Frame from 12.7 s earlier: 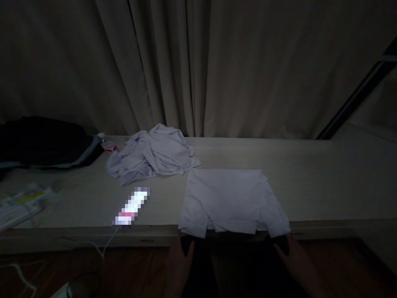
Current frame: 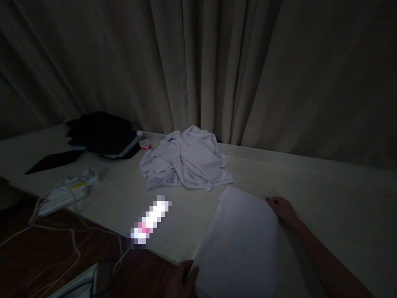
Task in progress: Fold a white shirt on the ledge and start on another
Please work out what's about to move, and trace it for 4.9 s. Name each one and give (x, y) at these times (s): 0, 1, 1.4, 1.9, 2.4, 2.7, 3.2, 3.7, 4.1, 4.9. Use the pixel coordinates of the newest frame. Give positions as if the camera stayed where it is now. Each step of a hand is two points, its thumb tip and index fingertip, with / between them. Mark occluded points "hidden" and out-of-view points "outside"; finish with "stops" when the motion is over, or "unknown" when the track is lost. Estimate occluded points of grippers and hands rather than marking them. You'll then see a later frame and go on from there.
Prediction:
folded white shirt: (241, 247) (281, 254) (277, 252) (277, 252) (278, 252) (277, 253) (280, 252) (275, 253) stops
left hand: (194, 264)/(198, 264) (264, 272)/(262, 253) (254, 272)/(256, 248) (248, 213)/(245, 202) (248, 206)/(246, 205) (250, 202)/(243, 204) (253, 201)/(250, 197) (257, 220)/(253, 206) (260, 221)/(252, 205) (250, 271)/(251, 246)
right hand: (267, 198)/(272, 207) (337, 285)/(329, 272) (307, 276)/(304, 255) (297, 222)/(295, 211) (296, 213)/(295, 218) (296, 212)/(297, 217) (300, 210)/(299, 210) (296, 221)/(292, 216) (297, 224)/(295, 217) (310, 279)/(306, 259)

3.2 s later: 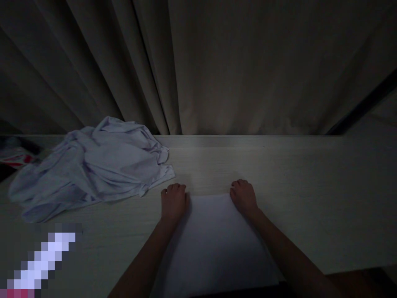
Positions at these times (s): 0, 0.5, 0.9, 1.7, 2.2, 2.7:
left hand: (187, 197)/(187, 192) (194, 214)/(191, 201) (194, 216)/(188, 201) (184, 276)/(183, 249) (160, 287)/(159, 261) (158, 292)/(159, 277)
right hand: (232, 191)/(233, 190) (229, 202)/(228, 197) (230, 204)/(229, 198) (239, 252)/(236, 234) (238, 252)/(236, 235) (172, 226)/(160, 223)

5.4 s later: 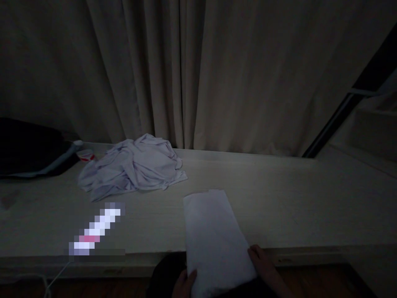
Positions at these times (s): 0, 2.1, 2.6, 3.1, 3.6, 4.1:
folded white shirt: (214, 241) (186, 259) (185, 265) (202, 228) (222, 237) (218, 241)
right hand: (250, 249)/(248, 254) (213, 260)/(211, 260) (220, 244)/(218, 242) (236, 218)/(237, 217) (268, 244)/(268, 247) (208, 211)/(202, 209)

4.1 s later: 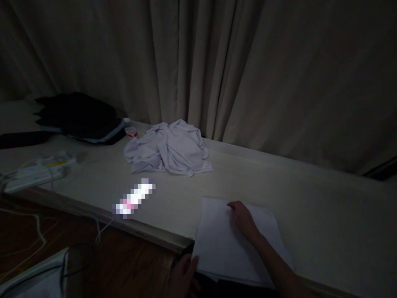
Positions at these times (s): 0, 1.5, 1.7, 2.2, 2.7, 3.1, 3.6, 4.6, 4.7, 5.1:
folded white shirt: (237, 242) (236, 247) (236, 248) (237, 246) (237, 244) (235, 230) stops
left hand: (199, 254)/(199, 260) (190, 258)/(195, 269) (190, 258)/(195, 270) (192, 259)/(195, 270) (193, 260)/(193, 271) (193, 237)/(191, 228) (220, 215)/(217, 201) (219, 202)/(219, 190) (220, 201)/(219, 189) (209, 234)/(207, 218)
right hand: (234, 210)/(228, 206) (199, 204)/(198, 198) (200, 203)/(200, 199) (198, 196)/(199, 196) (198, 196)/(199, 192) (241, 196)/(239, 194) (257, 218)/(258, 206) (248, 211)/(252, 200) (248, 210)/(252, 199) (260, 230)/(263, 217)

